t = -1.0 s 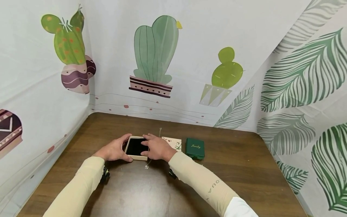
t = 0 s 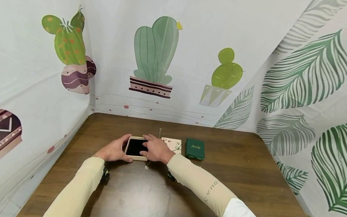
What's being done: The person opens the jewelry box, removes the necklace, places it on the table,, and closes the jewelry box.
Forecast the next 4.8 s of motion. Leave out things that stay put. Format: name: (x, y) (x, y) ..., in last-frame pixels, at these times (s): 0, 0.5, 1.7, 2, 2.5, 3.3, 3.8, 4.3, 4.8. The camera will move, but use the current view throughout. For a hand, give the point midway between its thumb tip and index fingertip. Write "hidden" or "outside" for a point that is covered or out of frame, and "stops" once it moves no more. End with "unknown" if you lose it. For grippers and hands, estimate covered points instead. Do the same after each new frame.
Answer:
cream floral box lid: (173, 146) (173, 146) (173, 146) (169, 150) (169, 149) (169, 149) (168, 149) stops
right hand: (142, 149) (143, 147) (164, 148) (168, 149) (173, 151) (174, 152) (172, 151) stops

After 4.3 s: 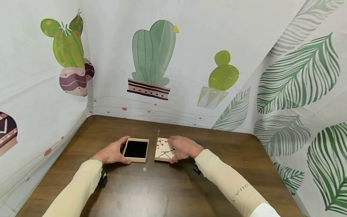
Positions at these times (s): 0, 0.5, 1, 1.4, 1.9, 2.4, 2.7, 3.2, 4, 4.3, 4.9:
cream floral box lid: (165, 149) (164, 149) (162, 148) (160, 148) (158, 147) (155, 147) (152, 147) (148, 148) (142, 148) (139, 148) (135, 148)
right hand: (170, 153) (168, 151) (168, 152) (166, 152) (163, 151) (160, 152) (158, 151) (154, 151) (147, 150) (145, 150) (141, 150)

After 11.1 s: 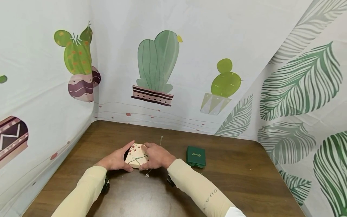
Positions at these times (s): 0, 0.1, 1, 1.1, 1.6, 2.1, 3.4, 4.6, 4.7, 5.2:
left hand: (135, 156) (134, 156) (135, 156) (135, 156) (134, 156) (135, 156) (145, 149) (168, 151) (170, 151) (176, 152)

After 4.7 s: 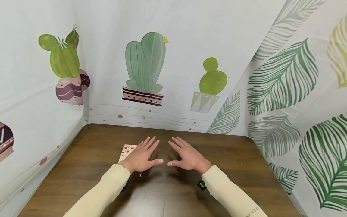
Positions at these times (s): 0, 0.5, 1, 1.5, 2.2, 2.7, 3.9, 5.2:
left hand: (162, 150) (168, 150) (176, 156) (177, 158) unknown

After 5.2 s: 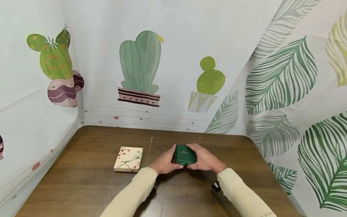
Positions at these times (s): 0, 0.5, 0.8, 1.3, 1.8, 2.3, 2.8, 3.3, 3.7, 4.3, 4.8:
right hand: (188, 156) (185, 156) (184, 156) stops

